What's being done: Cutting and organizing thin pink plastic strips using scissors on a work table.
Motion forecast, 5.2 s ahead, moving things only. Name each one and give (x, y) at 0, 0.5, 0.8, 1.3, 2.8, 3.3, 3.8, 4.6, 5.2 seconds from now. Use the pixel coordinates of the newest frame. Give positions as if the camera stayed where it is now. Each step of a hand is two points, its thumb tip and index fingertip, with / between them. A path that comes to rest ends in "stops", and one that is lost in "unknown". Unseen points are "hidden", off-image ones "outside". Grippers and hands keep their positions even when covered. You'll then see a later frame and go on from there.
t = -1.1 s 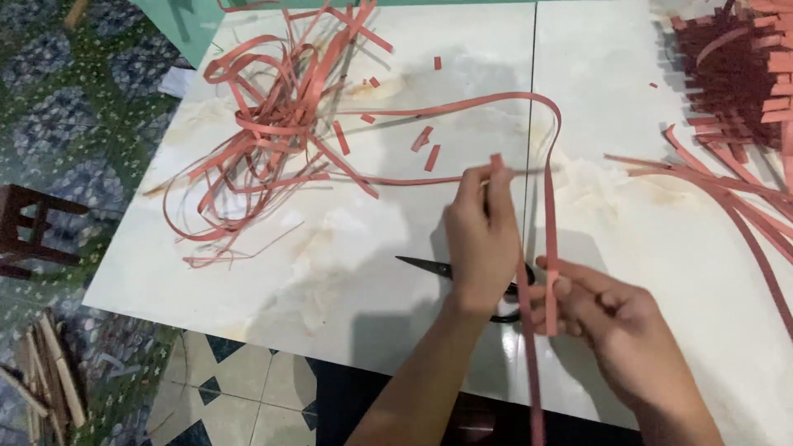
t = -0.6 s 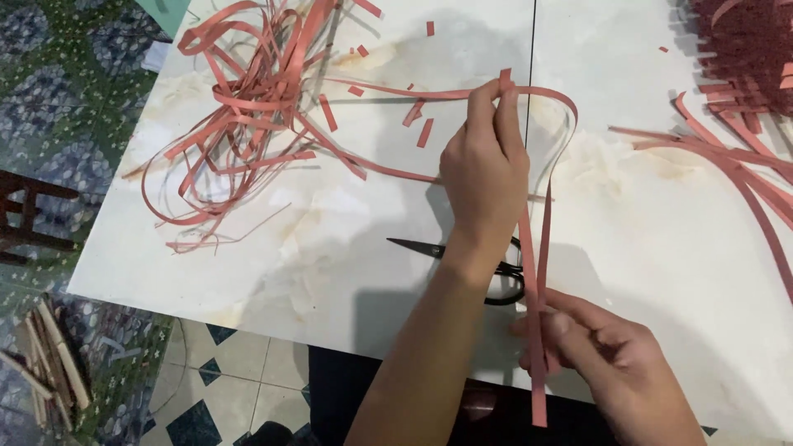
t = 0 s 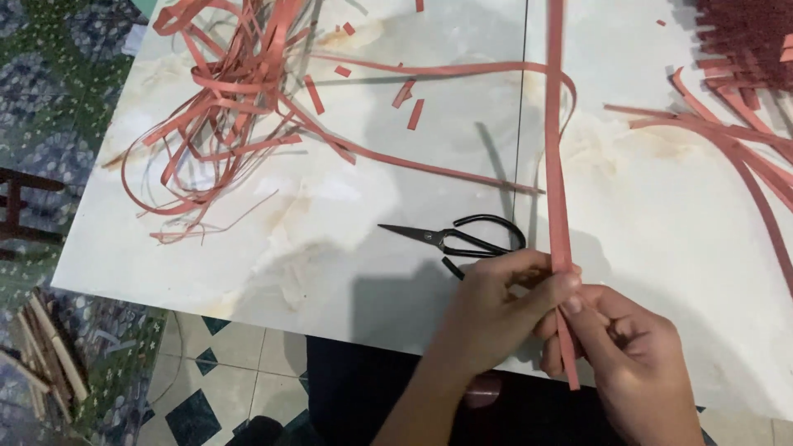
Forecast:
short pink plastic strip: (556, 186) (559, 175) (555, 172) (560, 175) (504, 256) (483, 265) (479, 247) (346, 342) (289, 388)
long pink plastic strip: (496, 67) (493, 49) (498, 64) (494, 56) (382, 15) (352, 2) outside (247, 407) (316, 403)
left hand: (575, 273)/(569, 296) (573, 241)/(540, 289) (573, 237)/(539, 292) (579, 242)/(565, 290) (491, 121)/(519, 103) (472, 127)/(517, 99) (466, 188)/(514, 158) (473, 286)/(483, 301) (447, 281)/(440, 308)
right hand: (568, 296)/(542, 337) (582, 332)/(542, 340) (589, 332)/(551, 361) (592, 335)/(551, 349) unknown

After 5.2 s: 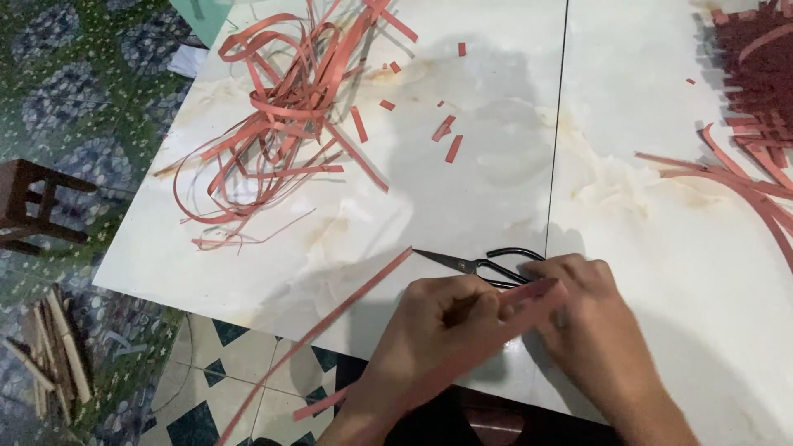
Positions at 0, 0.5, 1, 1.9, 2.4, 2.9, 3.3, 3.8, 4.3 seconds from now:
black scissors: (483, 269) (537, 292) (553, 317) (583, 365) (577, 367) (594, 331) (621, 271) (615, 259) (615, 259)
short pink plastic strip: (335, 398) (324, 396) (344, 385) (362, 382) (360, 380) (361, 355) (374, 256) (476, 262) (501, 217)
long pink plastic strip: (359, 415) (374, 423) (403, 420) (430, 433) (425, 427) (323, 383) (284, 342) (302, 392) (332, 396)
left hand: (490, 305)/(483, 330) (534, 291)/(465, 324) (502, 280)/(508, 311) (525, 311)/(545, 340) (519, 310)/(534, 340) (538, 264)/(511, 289) (505, 217)/(510, 248) (583, 124)/(610, 166) (479, 54)/(532, 57)
right hand: (530, 307)/(525, 276) (561, 319)/(580, 326) unknown

